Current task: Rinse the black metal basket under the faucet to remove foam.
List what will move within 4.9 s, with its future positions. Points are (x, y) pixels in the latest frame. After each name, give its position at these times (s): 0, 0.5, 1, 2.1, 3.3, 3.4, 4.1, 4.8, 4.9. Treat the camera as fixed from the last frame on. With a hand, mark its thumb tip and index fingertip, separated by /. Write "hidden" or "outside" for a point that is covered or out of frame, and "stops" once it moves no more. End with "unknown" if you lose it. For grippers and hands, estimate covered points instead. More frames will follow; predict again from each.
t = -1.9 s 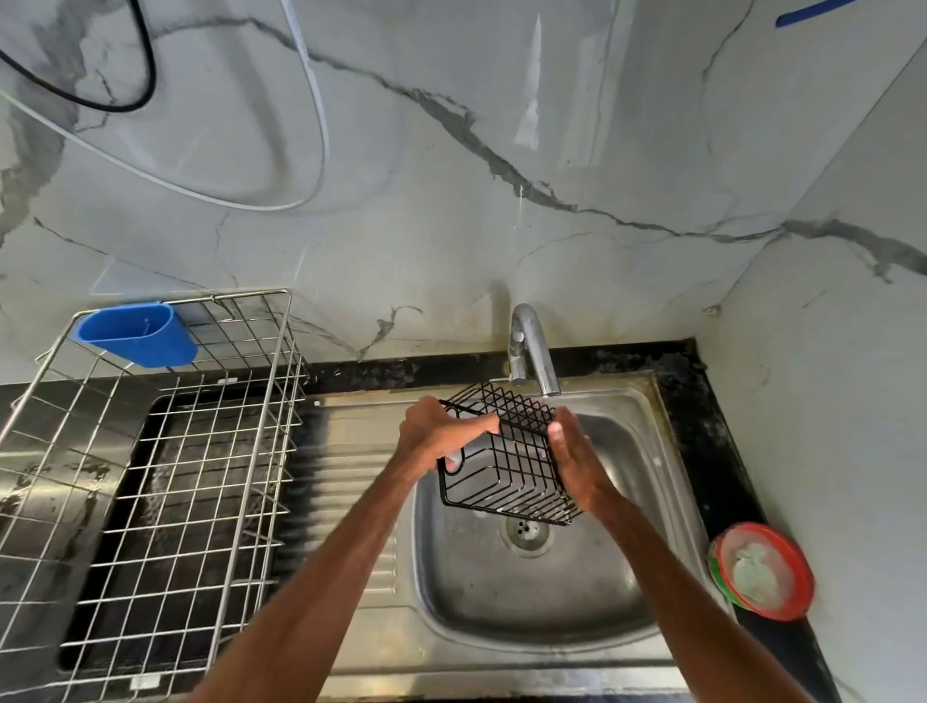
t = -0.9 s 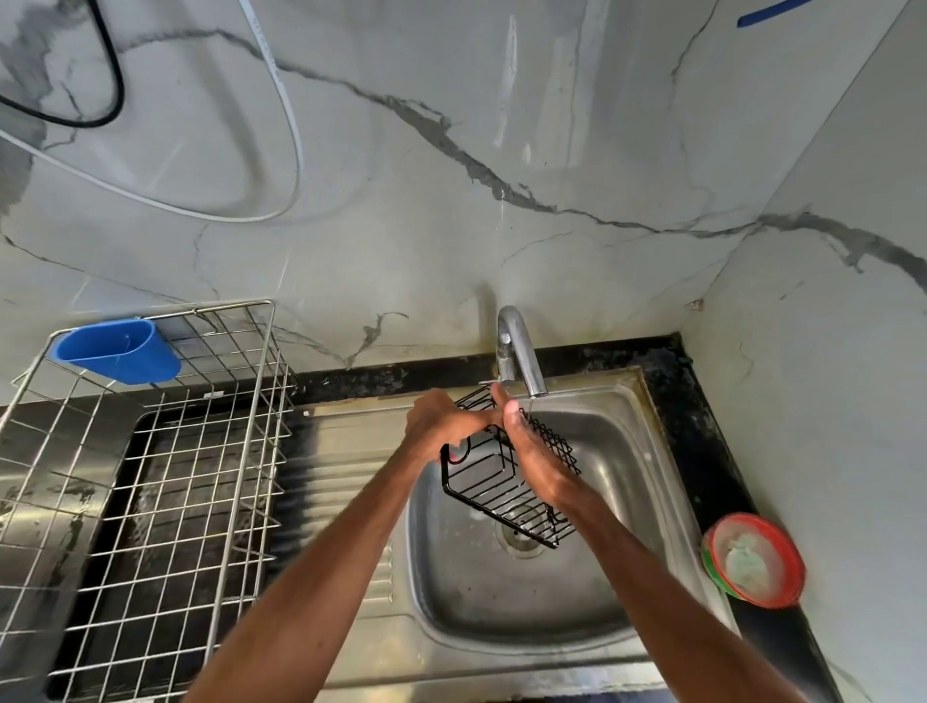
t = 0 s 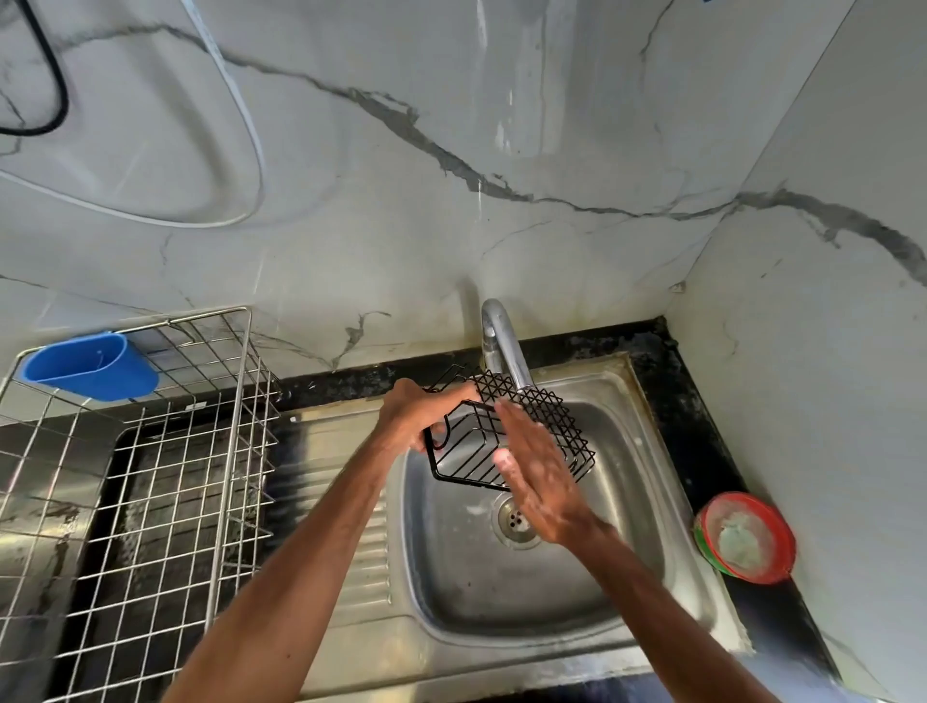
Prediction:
black wire basket: (507, 432) (530, 441) (486, 432) (465, 433) (474, 448) (476, 452) (488, 468) (508, 452) (511, 453)
left hand: (480, 393)/(444, 417) (501, 373)/(458, 404) (475, 380)/(439, 398) (441, 382)/(413, 406) (464, 399)/(427, 423) (475, 402)/(434, 428) (493, 464)/(441, 425) (474, 469)/(437, 418) (489, 441)/(456, 431)
right hand: (504, 451)/(509, 406) (456, 431)/(478, 377) (482, 457)/(504, 406) (518, 441)/(535, 419) (514, 414)/(528, 399) (498, 434)/(514, 406) (525, 414)/(524, 413) (526, 452)/(547, 448) (521, 457)/(544, 450)

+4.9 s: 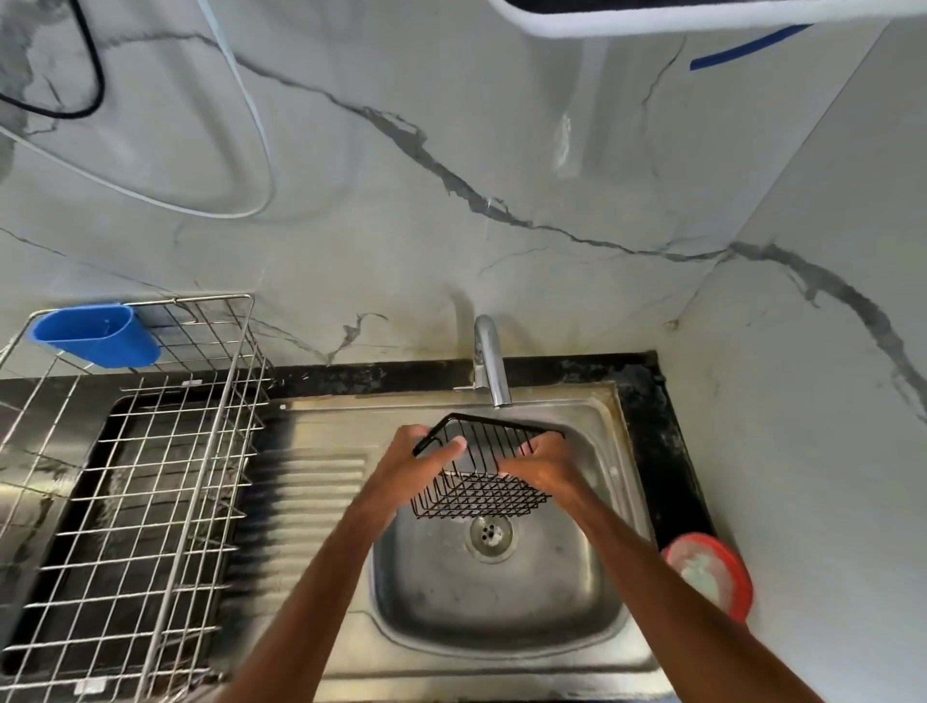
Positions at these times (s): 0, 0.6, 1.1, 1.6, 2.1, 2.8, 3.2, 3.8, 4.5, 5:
black wire basket: (484, 467) (498, 455) (488, 459) (482, 465) (464, 465) (456, 452) (465, 444) (468, 448) (443, 453) (446, 446)
left hand: (463, 453)/(434, 439) (493, 414)/(451, 405) (480, 445)/(458, 441) (479, 438)/(453, 445) (462, 442)/(438, 449) (435, 446)/(408, 457) (435, 415)/(415, 458) (437, 413)/(413, 452) (410, 424)/(399, 467) (399, 413)/(400, 469)
right hand: (494, 472)/(517, 468) (512, 443)/(547, 458) (511, 442)/(526, 452) (508, 432)/(519, 411) (501, 437)/(511, 418) (510, 414)/(531, 405) (429, 433)/(446, 396) (467, 444)/(488, 408) (477, 430)/(492, 409) (405, 469)/(420, 411)

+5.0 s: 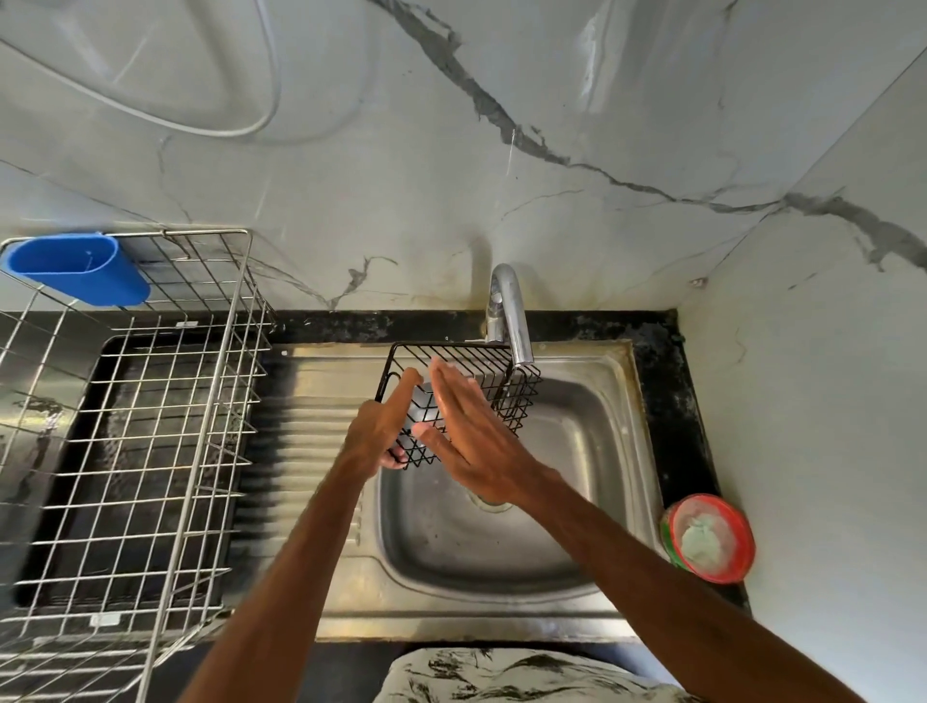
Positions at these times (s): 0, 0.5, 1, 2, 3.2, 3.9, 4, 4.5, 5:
black wire basket: (461, 401) (453, 411) (447, 424) (486, 440) (487, 436) (483, 426) (479, 429) (475, 424) (469, 428)
left hand: (413, 366)/(412, 423) (430, 381)/(411, 428) (400, 413)/(394, 428) (507, 399)/(459, 403) (478, 423)/(465, 423) (479, 395)/(457, 406) (475, 398)/(456, 409) (461, 381)/(443, 399) (461, 415)/(441, 420)
right hand: (421, 425)/(437, 366) (504, 399)/(501, 368) (502, 385)/(512, 392) (490, 421)/(523, 385) (529, 389)/(537, 361) (479, 420)/(490, 371) (492, 415)/(492, 371) (460, 430)/(466, 376) (494, 402)/(501, 360)

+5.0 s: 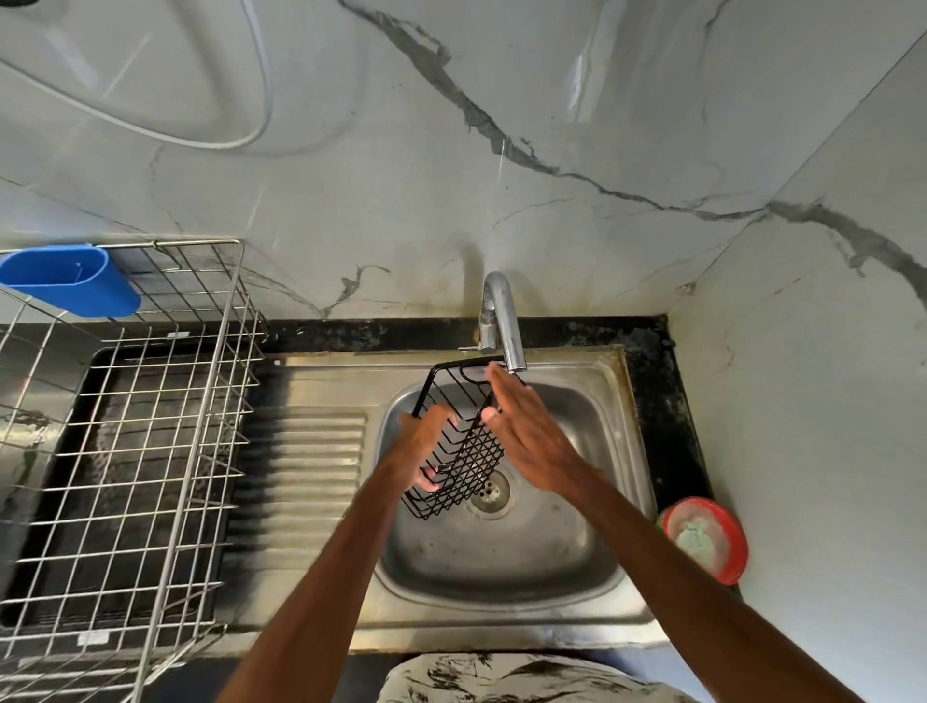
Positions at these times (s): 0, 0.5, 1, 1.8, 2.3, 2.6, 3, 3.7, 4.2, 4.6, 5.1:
black wire basket: (463, 435) (462, 441) (452, 427) (490, 415) (503, 421) (497, 414) (490, 415) (481, 415) (474, 414) (479, 415) (471, 420)
left hand: (455, 423)/(435, 427) (450, 437)/(433, 438) (424, 428)/(414, 432) (491, 389)/(433, 386) (480, 413)/(459, 417) (478, 404)/(463, 408) (466, 394)/(444, 404) (464, 401)/(443, 413) (450, 404)/(442, 415) (454, 390)/(443, 411) (449, 410)/(435, 421)
right hand: (488, 409)/(494, 366) (500, 367)/(494, 381) (480, 386)/(479, 389) (481, 404)/(520, 363) (468, 426)/(505, 372) (481, 413)/(490, 366) (456, 418)/(468, 368) (477, 378)/(494, 354) (492, 393)/(498, 359) (449, 429)/(454, 376) (483, 382)/(485, 361)

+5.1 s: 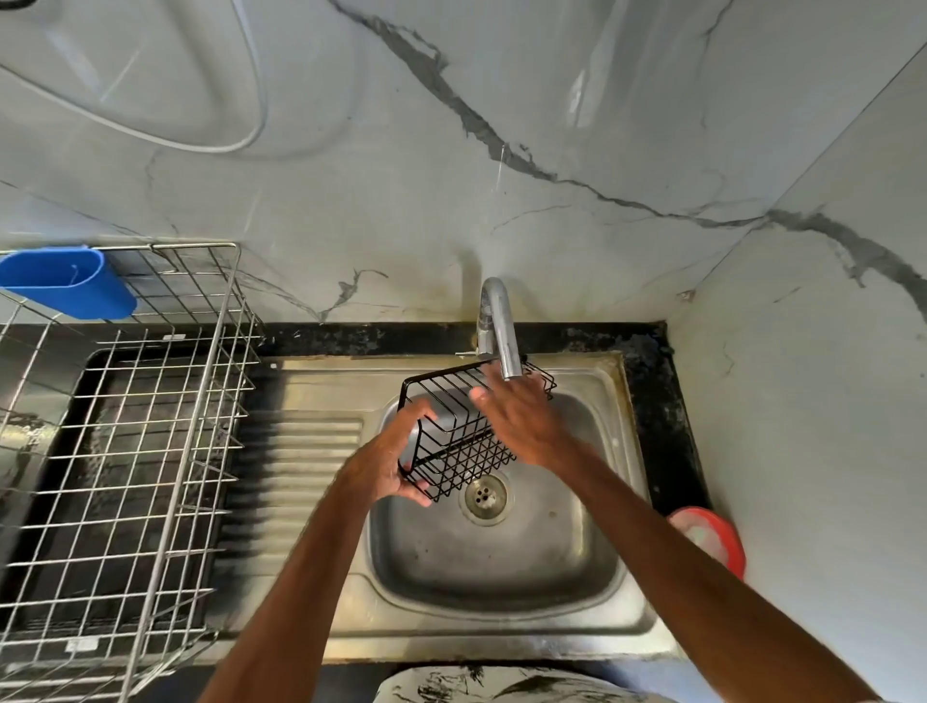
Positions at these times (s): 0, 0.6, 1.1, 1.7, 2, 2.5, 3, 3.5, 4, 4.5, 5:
black wire basket: (466, 428) (471, 439) (489, 427) (481, 434) (475, 435) (482, 432) (476, 437) (487, 442) (497, 476) (507, 516) (489, 529)
left hand: (444, 417)/(430, 428) (440, 429)/(433, 455) (420, 421)/(463, 454) (437, 442)/(477, 490) (442, 448)/(491, 496) (434, 446)/(469, 503) (442, 428)/(480, 487) (461, 437)/(450, 457) (482, 491)/(454, 422) (434, 451)/(409, 443) (459, 463)/(415, 454)
right hand: (478, 390)/(481, 367) (525, 357)/(519, 382) (417, 463)/(427, 401) (457, 458)/(475, 407) (464, 398)/(468, 362) (449, 495)/(451, 433) (536, 372)/(515, 375) (532, 441)/(513, 443) (538, 486)/(529, 457) (501, 485)/(504, 490) (473, 498)/(471, 502)

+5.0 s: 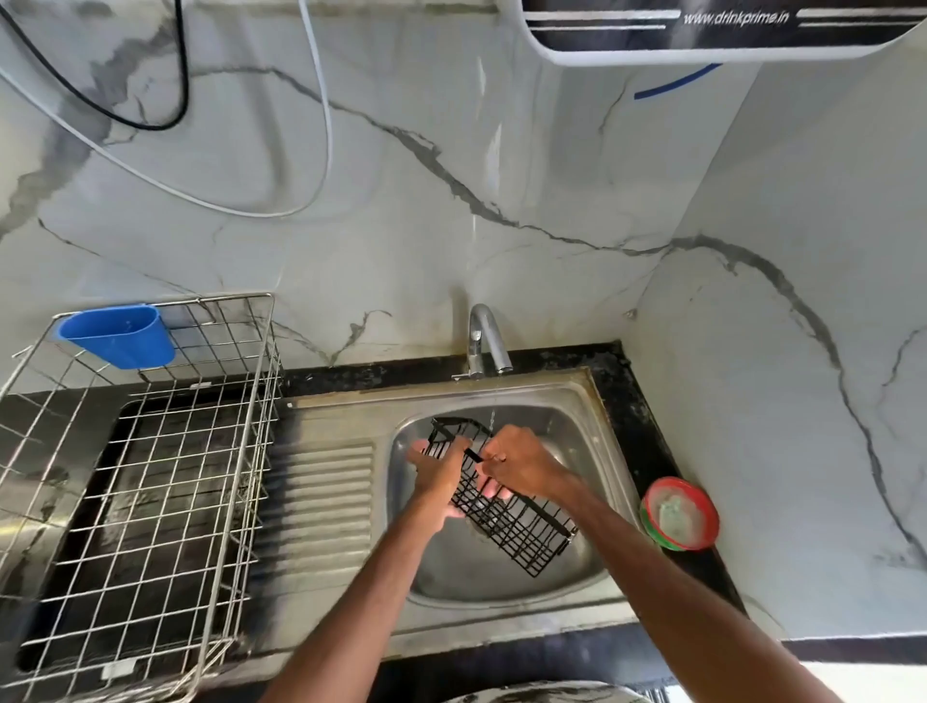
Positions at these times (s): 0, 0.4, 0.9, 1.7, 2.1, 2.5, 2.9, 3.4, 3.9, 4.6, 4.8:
black wire basket: (501, 497) (510, 489) (487, 473) (479, 452) (495, 464) (484, 467) (488, 469) (484, 464) (479, 457) (478, 455) (489, 461)
left hand: (470, 442)/(430, 448) (460, 412)/(444, 422) (457, 408)/(458, 416) (451, 416)/(472, 423) (475, 371)/(475, 403) (461, 378)/(459, 405) unknown
right hand: (485, 469)/(483, 475) (516, 431)/(508, 428) (508, 424)/(507, 419) (530, 418)/(522, 414) (475, 404)/(480, 402) (508, 431)/(506, 425) (472, 398)/(480, 400) (501, 428)/(503, 424) (493, 430)/(500, 425) (505, 410)/(503, 418) (512, 412)/(505, 426)

